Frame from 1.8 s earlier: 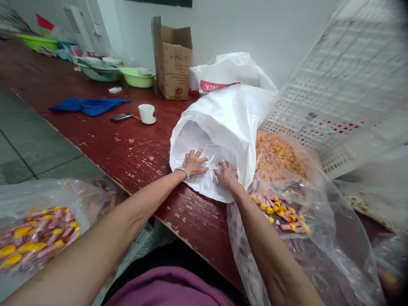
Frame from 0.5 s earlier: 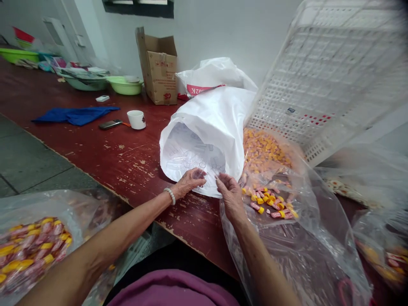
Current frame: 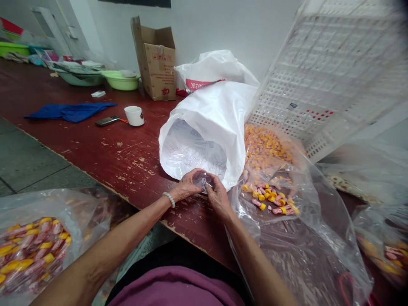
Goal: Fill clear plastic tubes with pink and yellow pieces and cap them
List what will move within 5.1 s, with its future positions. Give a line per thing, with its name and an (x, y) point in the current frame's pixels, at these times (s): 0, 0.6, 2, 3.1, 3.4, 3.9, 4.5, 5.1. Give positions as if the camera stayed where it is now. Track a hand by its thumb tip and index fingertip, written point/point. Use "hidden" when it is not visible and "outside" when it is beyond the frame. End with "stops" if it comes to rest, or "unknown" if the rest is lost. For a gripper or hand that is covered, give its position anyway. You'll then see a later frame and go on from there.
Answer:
bunch of clear plastic tubes: (201, 180) (196, 181) (227, 212) (237, 218) (238, 221) (232, 212) (229, 210) (235, 217)
pink piece with yellow cap: hidden hidden hidden (248, 216) (242, 212) (234, 206) (232, 204) hidden
left hand: (205, 189)/(206, 173) (205, 187)/(202, 175) (231, 228)/(232, 212) (239, 228)/(242, 219) (237, 229)/(243, 220) (234, 226)/(235, 213) (231, 226)/(234, 212) (235, 233)/(237, 221)
right hand: (207, 185)/(205, 174) (218, 194)/(214, 179) (229, 234)/(233, 210) (255, 218)/(246, 210) (256, 224)/(243, 212) (257, 225)/(248, 199) (264, 200)/(259, 192) (253, 229)/(237, 211)

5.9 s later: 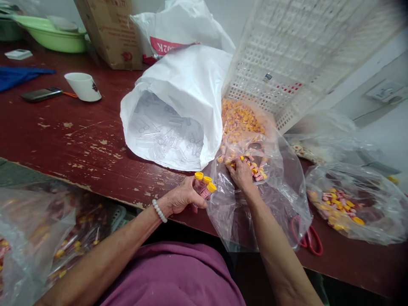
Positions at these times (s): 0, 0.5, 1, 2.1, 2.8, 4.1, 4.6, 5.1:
bunch of clear plastic tubes: (203, 186) (210, 193) (213, 192) (211, 191) (204, 190) (201, 192) (199, 182) (205, 185)
right hand: (229, 164)/(231, 163) (213, 187)/(211, 186) (221, 183)/(219, 186) (216, 187)/(209, 185) (201, 209)/(206, 183) (198, 209)/(202, 180) (232, 163)/(233, 161) (223, 193)/(214, 184)

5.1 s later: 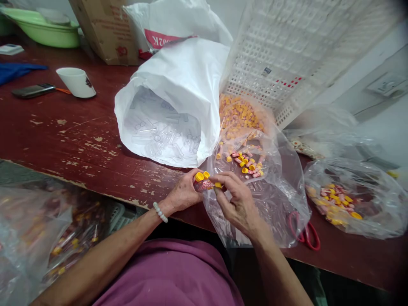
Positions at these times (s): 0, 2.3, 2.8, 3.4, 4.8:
right hand: (220, 189)/(210, 180) (190, 163)/(187, 156) (184, 150)/(181, 145) (174, 140)/(171, 139) (161, 155)/(164, 154)

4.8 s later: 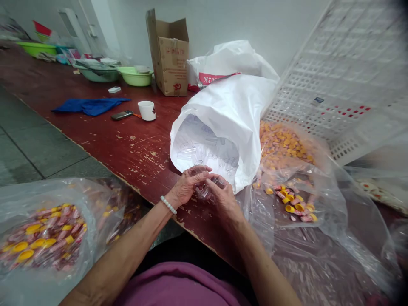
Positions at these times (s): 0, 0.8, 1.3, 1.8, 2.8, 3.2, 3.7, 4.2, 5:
bunch of clear plastic tubes: (203, 183) (205, 195) (208, 195) (211, 191) (228, 209) (228, 214) (231, 209) (236, 208) (240, 213)
pink piece with yellow cap: hidden hidden hidden hidden (256, 211) (245, 211) (240, 205) (245, 205) (246, 209)
pink piece with yellow cap: hidden hidden hidden hidden hidden hidden hidden (288, 191) (244, 215)
left hand: (209, 174)/(209, 170) (212, 193)/(216, 190) (210, 190)/(214, 183) (224, 197)/(219, 184) (234, 220)/(238, 207) (235, 228)/(239, 215) (238, 223)/(238, 209) (244, 226)/(244, 210) (247, 231)/(247, 213)
right hand: (208, 179)/(208, 177) (208, 192)/(212, 173) (225, 189)/(227, 185) (221, 210)/(222, 188) (254, 212)/(254, 201) (244, 214)/(247, 204) (254, 215)/(251, 203) (291, 204)/(289, 199) (247, 231)/(244, 218)

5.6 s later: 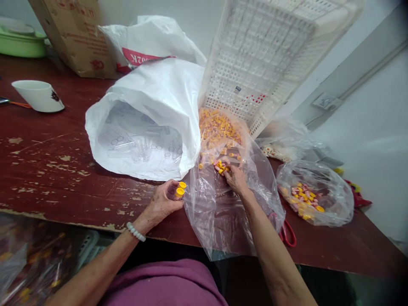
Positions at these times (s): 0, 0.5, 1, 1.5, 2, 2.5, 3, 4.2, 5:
bunch of clear plastic tubes: (177, 191) (178, 193) (182, 200) (181, 194) (182, 195) (182, 198) (167, 201) hidden hidden
pink piece with yellow cap: hidden hidden hidden hidden (214, 171) (182, 193) hidden hidden hidden
left hand: (185, 201)/(183, 190) (184, 204)/(184, 192) (186, 209)/(185, 203) (183, 206)/(184, 197) (187, 208)/(187, 197) (187, 209)/(184, 202) (180, 219)/(179, 210) outside (108, 156)/(122, 153)
right hand: (226, 171)/(226, 167) (213, 177)/(215, 177) (188, 192)/(186, 184) (216, 188)/(203, 178) (214, 176)/(213, 169) (191, 199)/(187, 193) (162, 235)/(169, 191) (139, 204)/(124, 195) (150, 155)/(149, 153)

